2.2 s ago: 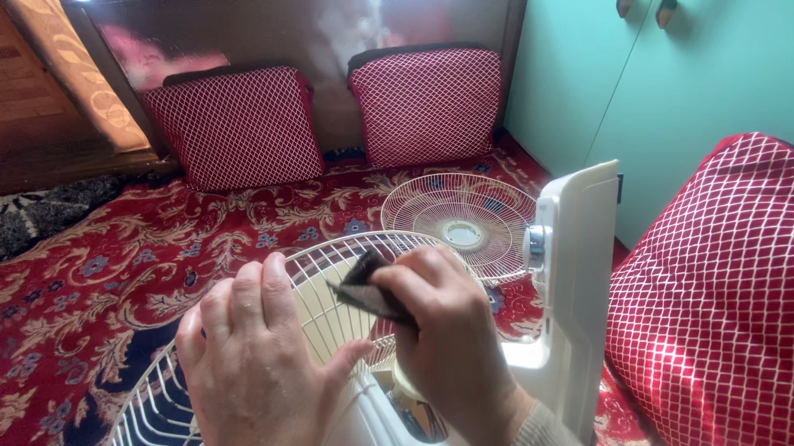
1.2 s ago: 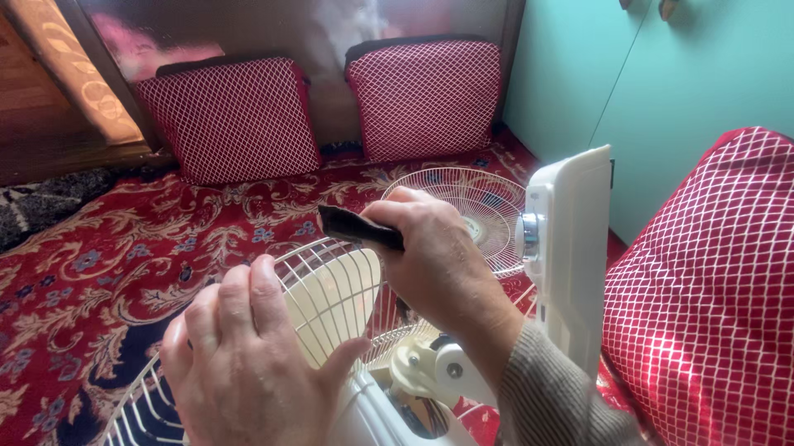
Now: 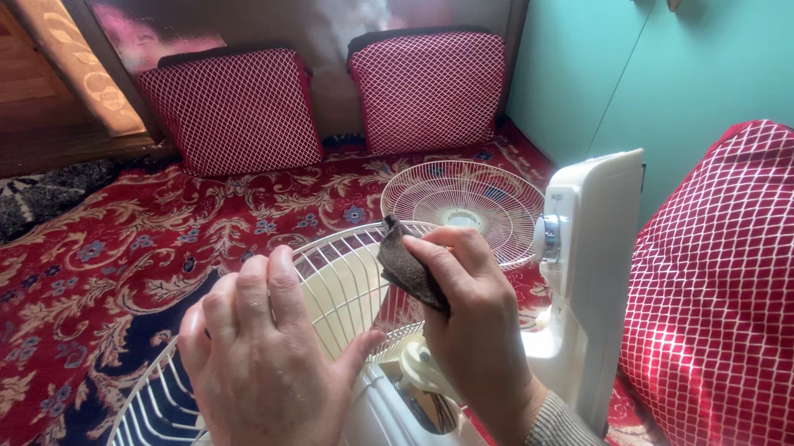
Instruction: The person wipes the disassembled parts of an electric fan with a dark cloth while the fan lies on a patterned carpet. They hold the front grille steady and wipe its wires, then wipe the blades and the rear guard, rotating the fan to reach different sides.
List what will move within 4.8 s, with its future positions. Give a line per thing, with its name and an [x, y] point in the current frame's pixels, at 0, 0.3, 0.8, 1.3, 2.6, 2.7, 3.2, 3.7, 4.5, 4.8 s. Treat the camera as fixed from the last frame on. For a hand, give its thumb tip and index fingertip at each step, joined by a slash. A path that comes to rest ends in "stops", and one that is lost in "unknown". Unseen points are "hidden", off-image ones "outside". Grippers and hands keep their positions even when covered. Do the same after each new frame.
white electric table fan: [387, 365] [375, 364] [386, 362] [366, 370] [388, 359] [387, 358] [369, 384] [366, 382] [371, 384] [390, 374]
dark cloth: [407, 266] [396, 306] [393, 227] [378, 326] [407, 217] [414, 236] [381, 348] [367, 348] [374, 339] [387, 301]
left hand: [374, 335]/[275, 249] [362, 331]/[261, 247] [368, 318]/[267, 250] [348, 322]/[246, 243] [367, 328]/[264, 249] [368, 329]/[263, 248] [347, 323]/[255, 238] [309, 314]/[240, 243] [319, 306]/[249, 246] [352, 306]/[288, 238]
right hand: [419, 279]/[411, 236] [400, 306]/[402, 287] [385, 222]/[389, 217] [404, 336]/[399, 309] [435, 227]/[422, 221] [435, 244]/[428, 227] [409, 359]/[410, 343] [394, 358]/[386, 342] [386, 354]/[384, 335] [390, 312]/[399, 301]

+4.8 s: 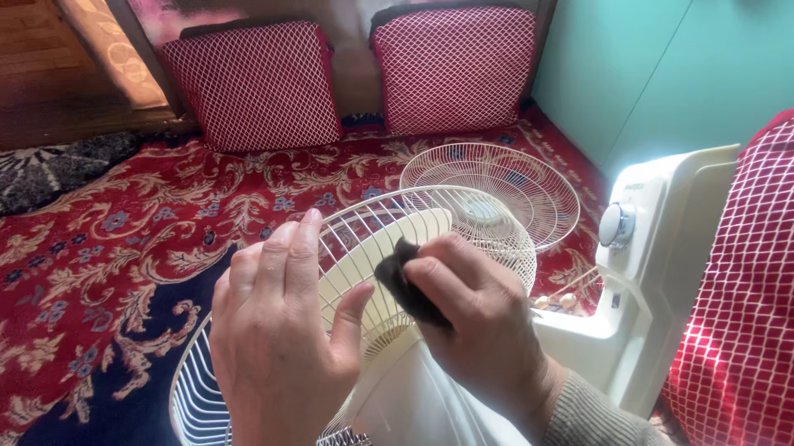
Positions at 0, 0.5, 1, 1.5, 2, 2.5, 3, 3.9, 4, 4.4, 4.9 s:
white electric table fan: [403, 353] [397, 354] [401, 352] [406, 353] [410, 350] [417, 345] [422, 345] [425, 343] [432, 348] [416, 364] [426, 373]
dark cloth: [403, 282] [373, 277] [385, 269] [388, 268] [390, 278] [404, 273] [410, 286] [405, 267] [387, 238] [397, 262] [413, 309]
left hand: [368, 285]/[307, 215] [347, 282]/[288, 212] [342, 273]/[301, 220] [362, 276]/[314, 217] [369, 286]/[311, 214] [382, 316]/[291, 226] [392, 321]/[308, 218] [392, 314]/[310, 223] [406, 321]/[326, 227] [392, 321]/[321, 244] [388, 313]/[311, 235]
right hand: [405, 293]/[415, 283] [381, 292]/[382, 270] [403, 286]/[399, 264] [402, 285]/[398, 258] [399, 292]/[397, 267] [415, 285]/[409, 261] [421, 298]/[419, 276] [414, 297]/[394, 271] [398, 258]/[378, 230] [397, 309]/[383, 271] [406, 339]/[397, 319]

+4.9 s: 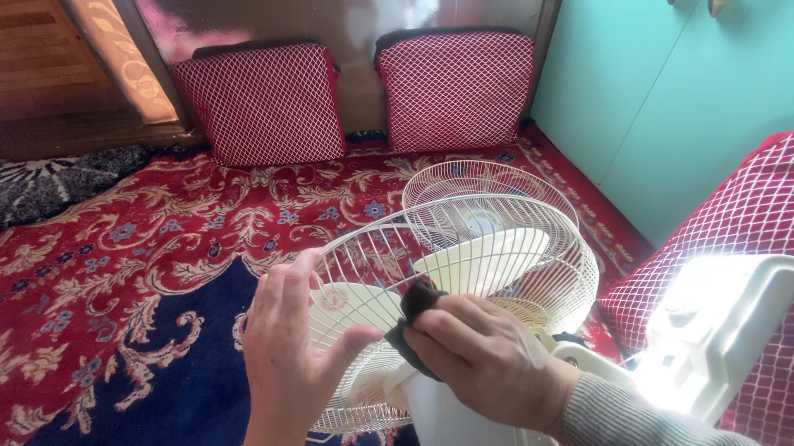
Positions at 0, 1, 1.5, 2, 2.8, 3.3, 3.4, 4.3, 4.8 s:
white electric table fan: [428, 387] [439, 370] [473, 352] [446, 381] [418, 373] [421, 362] [426, 362] [414, 374] [410, 370]
dark cloth: [416, 322] [421, 286] [513, 208] [520, 243] [420, 279] [417, 267] [428, 240] [394, 296] [390, 323]
left hand: [391, 326]/[316, 248] [390, 312]/[331, 252] [389, 324]/[328, 311] [357, 355]/[285, 358] [354, 297]/[286, 289] [357, 292]/[284, 271] [360, 293]/[288, 275] [363, 298]/[294, 281] [348, 294]/[286, 278]
right hand: [408, 352]/[400, 332] [428, 319]/[418, 298] [491, 204]/[494, 208] [503, 236]/[498, 248] [428, 303]/[422, 267] [420, 261]/[410, 247] [419, 250]/[423, 219] [413, 306]/[403, 268] [393, 330]/[391, 301]

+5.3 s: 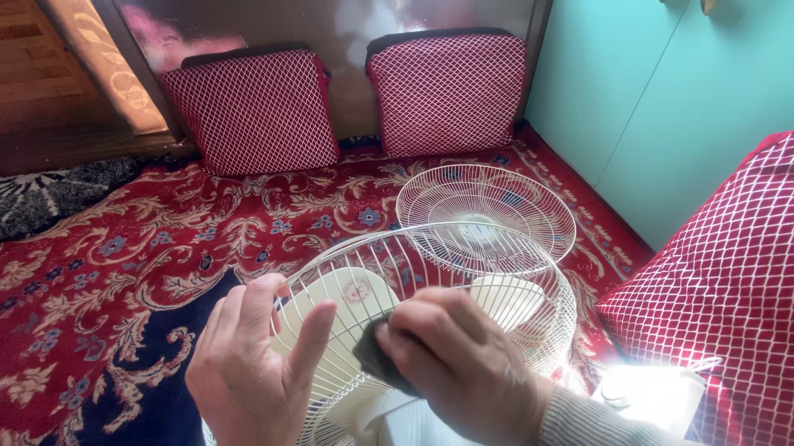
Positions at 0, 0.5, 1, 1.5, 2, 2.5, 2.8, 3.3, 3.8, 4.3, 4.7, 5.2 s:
white electric table fan: [397, 399] [405, 385] [401, 425] [410, 386] [392, 420] [412, 386] [404, 407] [396, 419] [396, 422] [393, 406] [407, 398] [403, 397]
dark cloth: [377, 352] [363, 296] [385, 385] [348, 276] [375, 376] [338, 265] [337, 311] [385, 362] [373, 352] [396, 362] [417, 358] [423, 361]
left hand: [337, 300]/[284, 288] [325, 294]/[285, 283] [314, 289]/[283, 288] [304, 291]/[286, 273] [296, 292]/[289, 270] [301, 292]/[293, 268] [306, 295]/[299, 273] [283, 293]/[285, 271] [278, 286]/[282, 269] [288, 288]/[284, 269] stops
right hand: [387, 357]/[387, 337] [356, 291]/[359, 269] [391, 392]/[385, 363] [344, 282]/[346, 258] [377, 391]/[371, 368] [335, 264]/[330, 253] [349, 322]/[333, 285] [377, 398]/[384, 391] [370, 387]/[363, 368] [414, 395]/[396, 368] [436, 384]/[428, 353] [448, 382]/[434, 345]

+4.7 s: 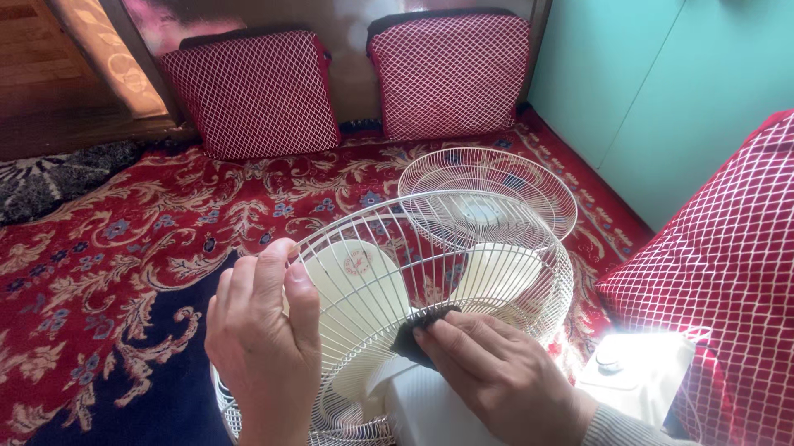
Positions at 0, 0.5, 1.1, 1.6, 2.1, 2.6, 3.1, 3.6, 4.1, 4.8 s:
white electric table fan: [409, 374] [405, 374] [411, 360] [426, 345] [413, 347] [418, 344] [422, 350] [425, 360] [410, 370] [421, 360]
dark cloth: [418, 337] [424, 340] [437, 342] [367, 380] [431, 357] [469, 342] [414, 400] [455, 293] [416, 337] [414, 284]
left hand: [293, 267]/[291, 250] [288, 268]/[286, 251] [289, 262]/[285, 246] [301, 265]/[295, 247] [306, 268]/[302, 255] [281, 265]/[283, 255] [267, 269]/[272, 257] [288, 271]/[290, 263] [325, 258]/[288, 254] [337, 260]/[302, 253]
right hand: [437, 362]/[430, 332] [449, 360]/[435, 325] [476, 363]/[451, 338] [357, 419]/[366, 417] [449, 375]/[437, 350] [471, 378]/[455, 354] [418, 417]/[404, 392] [461, 343]/[443, 313] [419, 352]/[423, 344] [422, 320]/[420, 312]

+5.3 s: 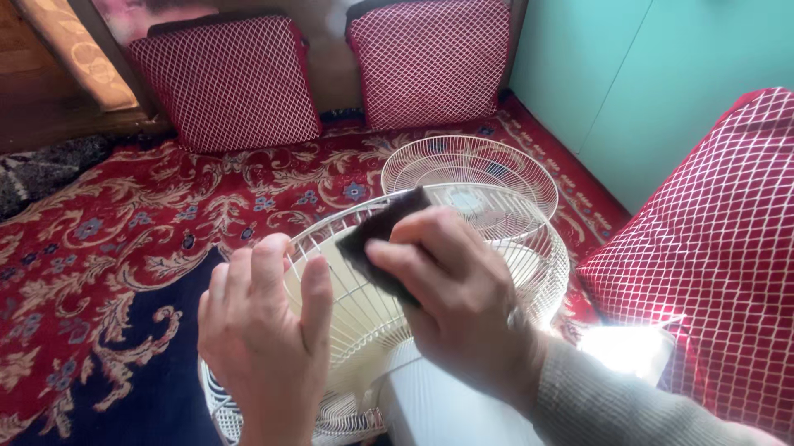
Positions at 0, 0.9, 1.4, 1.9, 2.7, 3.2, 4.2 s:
white electric table fan: [399, 351] [392, 367] [401, 368] [405, 366] [413, 343] [408, 353] [390, 351]
dark cloth: [378, 242] [381, 305] [410, 328] [416, 334] [432, 316] [424, 328] [398, 326]
left hand: [318, 255]/[287, 250] [320, 260]/[286, 234] [336, 261]/[299, 232] [332, 262]/[295, 232] [317, 265]/[298, 224] [323, 262]/[301, 222] [330, 257]/[304, 214]
right hand: [402, 288]/[392, 268] [385, 334]/[376, 311] [413, 338]/[412, 330] [423, 342]/[427, 332] [447, 333]/[448, 313] [443, 337]/[457, 337] [415, 355]/[422, 346]

